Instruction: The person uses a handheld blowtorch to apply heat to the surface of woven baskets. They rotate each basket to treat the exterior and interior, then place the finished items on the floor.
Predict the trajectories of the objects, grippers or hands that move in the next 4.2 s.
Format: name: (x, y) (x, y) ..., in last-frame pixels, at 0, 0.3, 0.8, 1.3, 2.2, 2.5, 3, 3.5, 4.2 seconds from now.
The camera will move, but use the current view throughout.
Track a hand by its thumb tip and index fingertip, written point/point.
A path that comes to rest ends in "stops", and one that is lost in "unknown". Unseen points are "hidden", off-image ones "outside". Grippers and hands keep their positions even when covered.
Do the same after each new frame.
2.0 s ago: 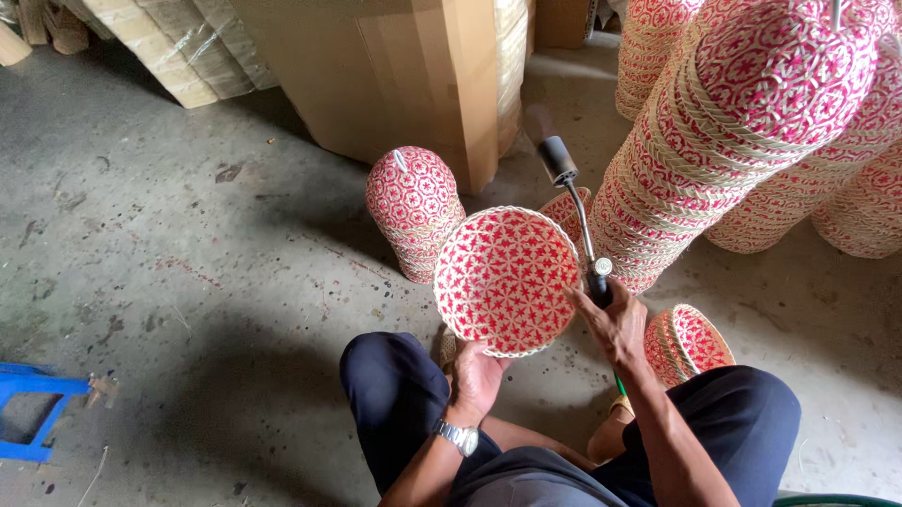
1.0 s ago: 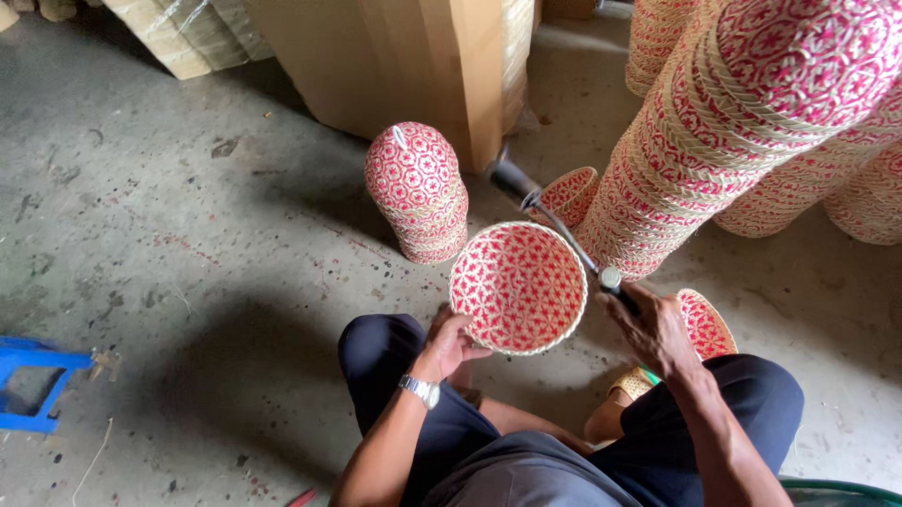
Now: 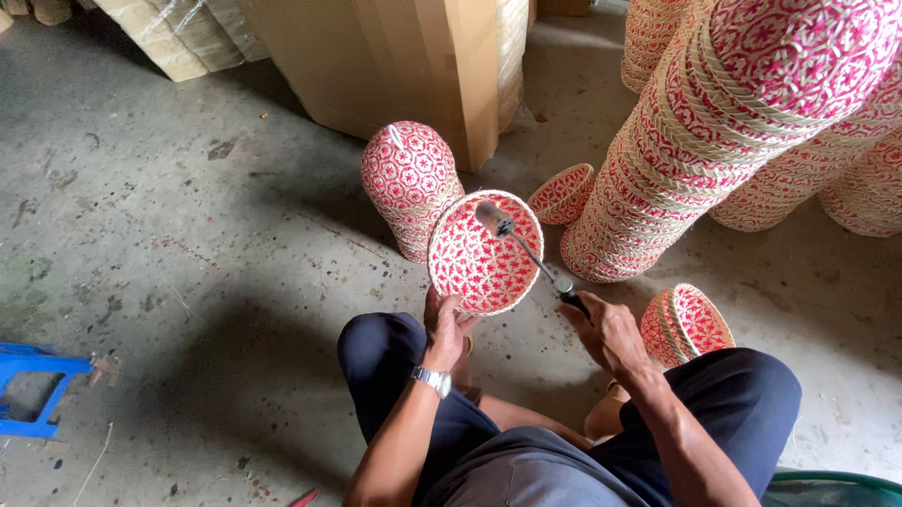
gas blowtorch with black handle: (537, 263) (534, 272) (546, 287) (570, 280) (585, 267) (589, 267) (593, 280) (582, 282) (573, 274)
pink patterned woven basket: (485, 252) (479, 234) (470, 222) (444, 215) (449, 229) (447, 240) (434, 240) (430, 235) (455, 230)
left hand: (457, 295)/(454, 282) (455, 287)/(437, 269) (449, 277)/(422, 258) (437, 270)/(420, 255) (400, 244)/(400, 239) (392, 231)/(395, 221) (386, 197)/(388, 181) (428, 202)/(422, 177) (438, 233)/(439, 216)
right hand: (563, 311)/(569, 300) (564, 315)/(569, 309) (584, 328)/(587, 321) (601, 338)/(605, 330) (623, 314)/(628, 338) (633, 315)/(643, 346) (648, 328)/(655, 358) (628, 328)/(635, 354) (620, 316)/(632, 342)

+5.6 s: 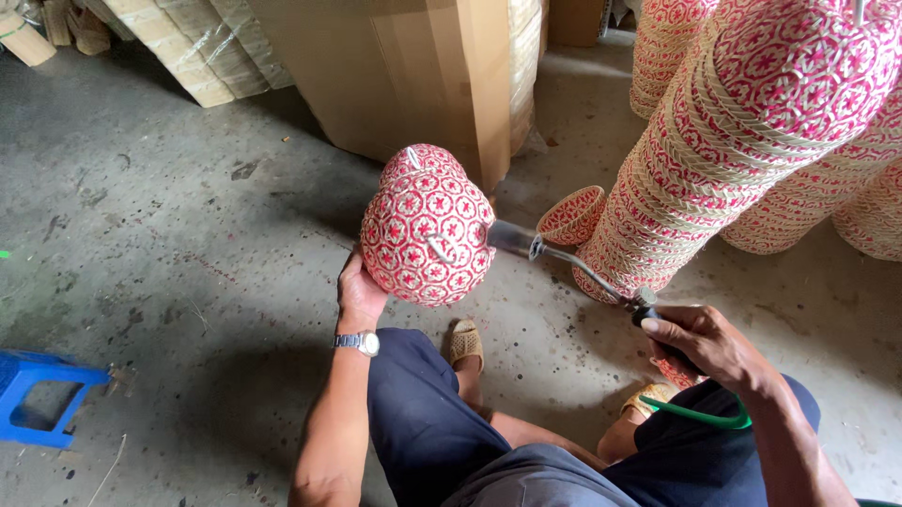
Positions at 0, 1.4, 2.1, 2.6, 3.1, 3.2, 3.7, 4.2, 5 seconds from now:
gas blowtorch with black handle: (588, 272) (586, 275) (565, 282) (605, 274) (590, 270) (614, 248) (628, 236) (616, 234) (609, 243)
pink patterned woven basket: (428, 239) (427, 220) (448, 237) (445, 247) (437, 224) (424, 198) (410, 176) (409, 173) (419, 174)
left hand: (357, 244)/(373, 230) (369, 235)/(379, 226) (404, 241)/(416, 231) (378, 252)/(396, 243) (384, 234)/(381, 224) (368, 218)/(371, 205) (368, 195)/(372, 198) (421, 175)/(370, 160) (428, 171)/(403, 138)
right hand: (643, 320)/(659, 355) (632, 328)/(644, 362) (613, 332)/(625, 354) (655, 316)/(666, 344) (644, 314)/(648, 325) (657, 305)/(660, 321) (661, 302)/(659, 320) (645, 298)/(643, 313) (636, 304)/(630, 317)

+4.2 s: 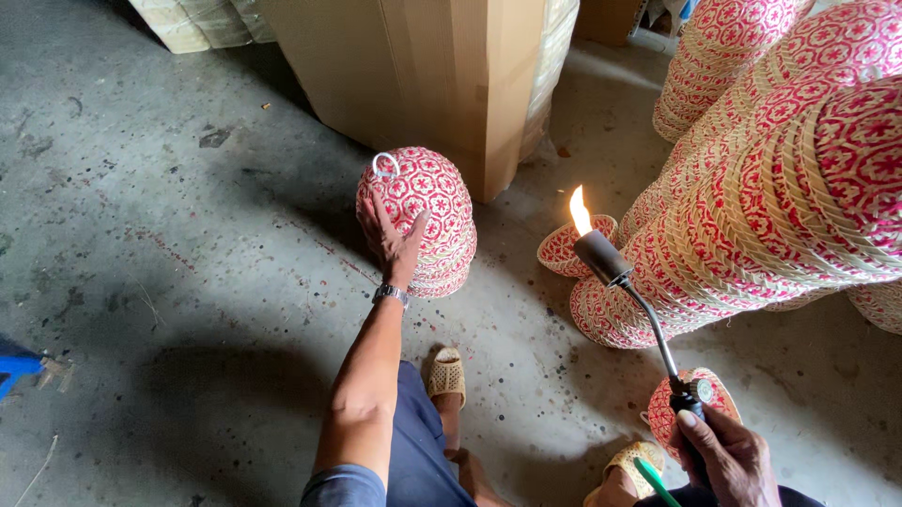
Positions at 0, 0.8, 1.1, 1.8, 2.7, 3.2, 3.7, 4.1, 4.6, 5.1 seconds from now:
gas blowtorch with black handle: (655, 324) (649, 338) (688, 348) outside outside outside (668, 379) (649, 373) (645, 377) (654, 456)
pink patterned woven basket: (706, 399) (706, 399) (706, 399) (706, 399) (663, 385) (558, 428) (554, 411) (546, 413) (513, 384) (464, 315)
pink patterned woven basket: hidden hidden hidden (851, 502) hidden hidden (627, 433) (601, 431) outside outside
left hand: (429, 213)/(367, 186) (437, 202)/(411, 161) (518, 345)/(499, 313) (626, 470)/(626, 446) (686, 434)/(696, 429) (619, 414)/(614, 405) (582, 447)/(591, 432) (573, 439)/(589, 436) (495, 395)/(496, 377) (423, 291)/(416, 311)
right hand: (685, 416)/(677, 429) (677, 428)/(665, 438) (707, 453)/(692, 463) outside outside outside (649, 464)/(672, 476) (604, 460)/(656, 450) (659, 457)/(672, 456) outside

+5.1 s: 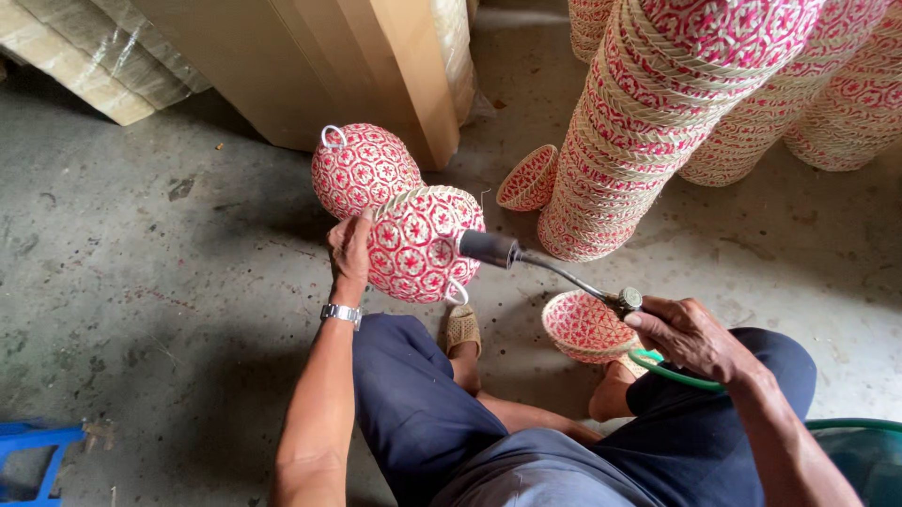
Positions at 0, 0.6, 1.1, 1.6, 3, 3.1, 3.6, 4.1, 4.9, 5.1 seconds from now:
gas blowtorch with black handle: (567, 276) (567, 259) (565, 270) (552, 282) (588, 250) (585, 251) (564, 254) (561, 259) (583, 247) (607, 247)
pink patterned woven basket: (421, 244) (403, 246) (401, 240) (401, 233) (407, 213) (411, 220) (437, 244) (467, 236) (449, 220) (434, 218)
left hand: (366, 213)/(368, 235) (323, 216)/(342, 209) (323, 214)/(342, 206) (323, 221)/(343, 211) (321, 211)/(346, 194) (324, 208)/(348, 194) (390, 220)/(400, 241) (446, 256)/(456, 253) (402, 252)/(409, 241) (380, 248)/(389, 236)
right hand: (629, 313)/(648, 336) (626, 304)/(643, 331) (620, 311)/(639, 335) (615, 320)/(630, 340) (647, 298)/(659, 334) (648, 296)/(658, 332) (630, 289)/(641, 313) (625, 299)/(628, 303) (648, 282)/(667, 312) (660, 282)/(678, 317)

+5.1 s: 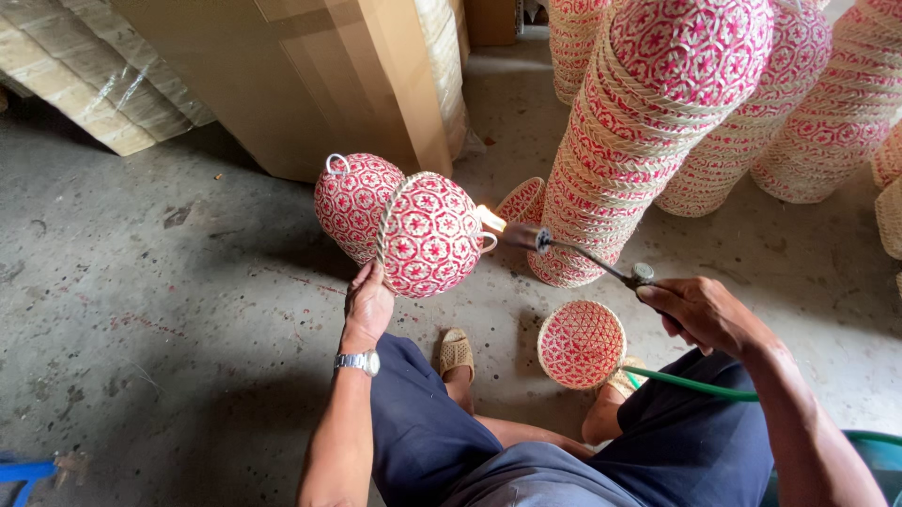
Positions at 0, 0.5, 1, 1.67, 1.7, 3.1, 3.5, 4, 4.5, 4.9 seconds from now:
gas blowtorch with black handle: (591, 258) (553, 260) (557, 286) (575, 252) (572, 255) (586, 246) (565, 257) (578, 245) (540, 222) (564, 204)
pink patterned woven basket: (428, 235) (439, 233) (428, 226) (418, 224) (418, 224) (428, 252) (427, 236) (420, 219) (469, 239) (501, 268)
left hand: (377, 263)/(386, 252) (406, 266)/(416, 247) (391, 264)/(402, 255) (374, 269)/(384, 252) (373, 268)/(382, 252) (374, 233)/(382, 227) (433, 261)/(432, 243) (442, 291)/(449, 279) (484, 315)/(491, 302) (549, 332)/(552, 307)
right hand: (640, 289)/(657, 321) (610, 300)/(621, 325) (610, 317)/(621, 330) (622, 297)/(635, 327) (623, 299)/(637, 330) (638, 275)/(659, 313) (617, 291)/(635, 317) (624, 283)/(633, 306) (583, 264)/(594, 276) (566, 271)/(584, 271)

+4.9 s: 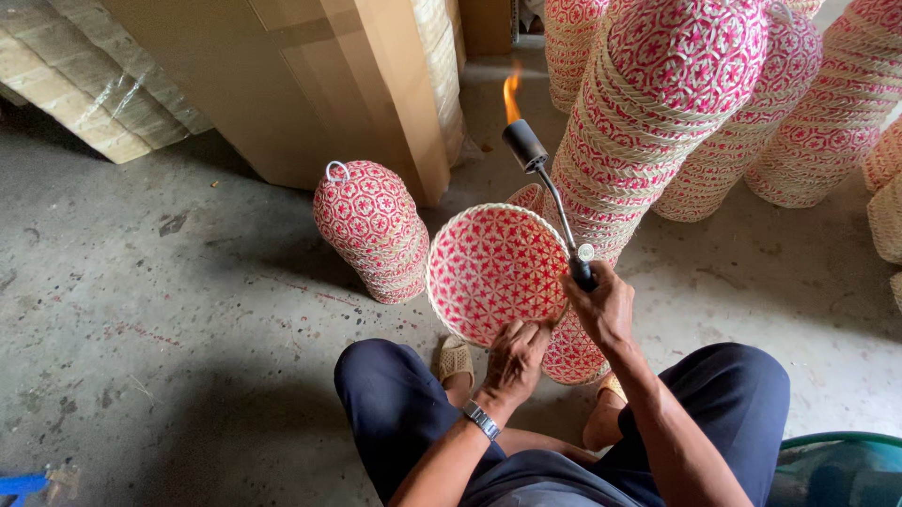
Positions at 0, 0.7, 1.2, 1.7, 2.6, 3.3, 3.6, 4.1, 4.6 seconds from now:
gas blowtorch with black handle: (560, 211) (540, 242) (509, 298) (512, 275) (513, 300) (555, 276) (561, 266) (549, 259) (517, 268)
pink patterned woven basket: (498, 275) (532, 341) (474, 260) (464, 245) (454, 250) (422, 238) (432, 244) (465, 266) (493, 265)
left hand: (547, 338)/(549, 314) (468, 333)/(476, 331) (447, 308)/(447, 293) (448, 305)/(425, 288) (451, 308)/(430, 295) (401, 287)/(394, 278) (393, 281)/(388, 270) (417, 285)/(418, 276) (442, 288)/(447, 281)
right hand: (563, 278)/(580, 277) (578, 296)/(588, 275) (552, 333)/(553, 310) (540, 320)/(546, 306) (551, 338)/(554, 316) (593, 327)/(598, 316) (597, 320)/(604, 308) (586, 311)/(591, 297) (560, 316)/(564, 308)

